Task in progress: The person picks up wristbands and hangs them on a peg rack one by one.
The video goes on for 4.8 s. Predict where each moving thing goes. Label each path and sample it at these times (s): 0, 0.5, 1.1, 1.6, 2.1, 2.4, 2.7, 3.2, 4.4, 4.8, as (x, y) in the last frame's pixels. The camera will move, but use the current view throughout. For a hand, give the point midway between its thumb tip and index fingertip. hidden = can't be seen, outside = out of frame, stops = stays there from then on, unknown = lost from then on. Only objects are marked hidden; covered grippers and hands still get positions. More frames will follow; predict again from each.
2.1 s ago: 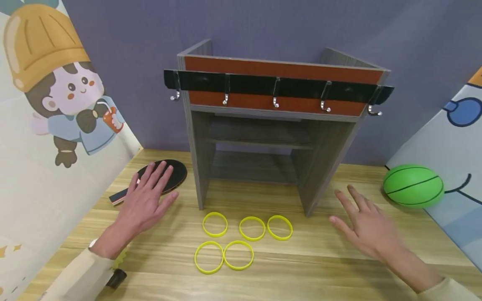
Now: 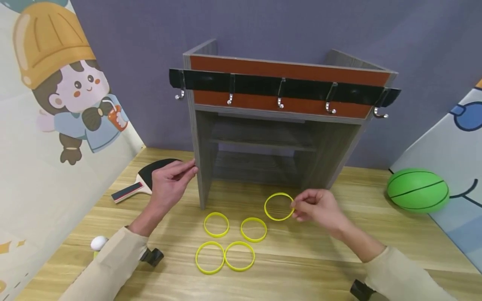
yellow wristband: (279, 207) (255, 179) (235, 156) (215, 133) (191, 116) (189, 112) (190, 109) (191, 113) (181, 120) (181, 120)
right hand: (296, 207) (274, 181) (255, 161) (236, 138) (213, 125) (212, 121) (211, 119) (210, 122) (238, 183) (259, 198)

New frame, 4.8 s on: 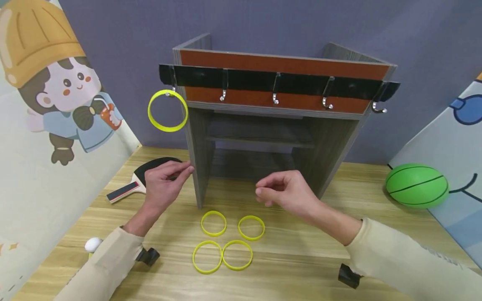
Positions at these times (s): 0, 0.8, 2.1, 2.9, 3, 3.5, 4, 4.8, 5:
yellow wristband: (252, 228) (252, 228) (251, 230) (253, 229) (253, 230) (260, 229) (262, 216) (261, 200) (261, 193)
right hand: (259, 193) (268, 219) (263, 227) (264, 226) (265, 225) (272, 226) (277, 216) (278, 201) (277, 195)

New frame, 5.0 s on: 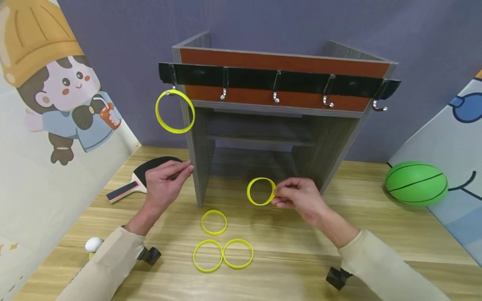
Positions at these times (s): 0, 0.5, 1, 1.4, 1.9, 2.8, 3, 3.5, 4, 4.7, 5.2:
yellow wristband: (261, 191) (253, 177) (240, 161) (237, 143) (232, 124) (224, 115) stops
right hand: (277, 193) (269, 178) (259, 161) (255, 144) (251, 124) (245, 117) (245, 121) (250, 155) (255, 208) (253, 241) (252, 247)

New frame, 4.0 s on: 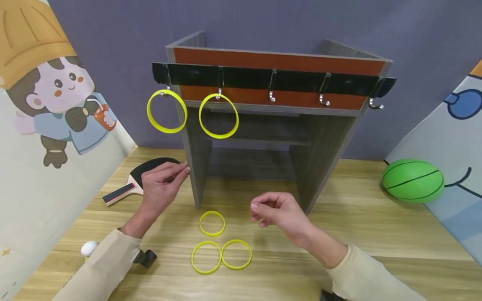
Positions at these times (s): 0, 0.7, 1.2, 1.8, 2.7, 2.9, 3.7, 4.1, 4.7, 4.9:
yellow wristband: (236, 254) (236, 254) (237, 253) (236, 254) (240, 258) (243, 253) (257, 228) (260, 211) (268, 177) (271, 163)
right hand: (252, 209) (251, 242) (250, 248) (249, 249) (254, 249) (257, 247) (273, 229) (277, 215) (285, 183) (288, 170)

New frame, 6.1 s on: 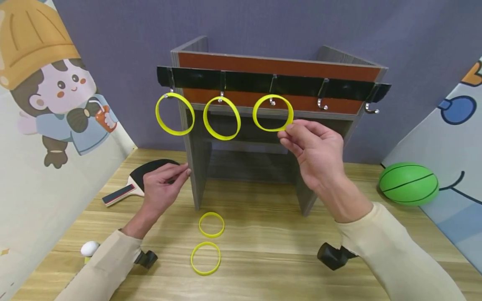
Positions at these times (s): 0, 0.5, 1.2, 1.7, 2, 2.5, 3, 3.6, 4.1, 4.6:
yellow wristband: (273, 113) (269, 118) stops
right hand: (291, 122) (288, 127) (284, 133) (280, 145) (263, 167) (228, 217) (221, 254) (219, 261) stops

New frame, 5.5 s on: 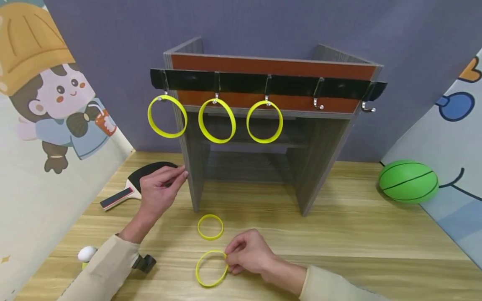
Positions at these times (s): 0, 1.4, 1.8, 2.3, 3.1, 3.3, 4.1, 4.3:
yellow wristband: (212, 268) (264, 227) (278, 209) (293, 177) (316, 131) (318, 124) (315, 119) (313, 121)
right hand: (227, 262) (283, 228) (297, 211) (314, 183) (335, 135) (337, 129) (332, 127) (329, 131)

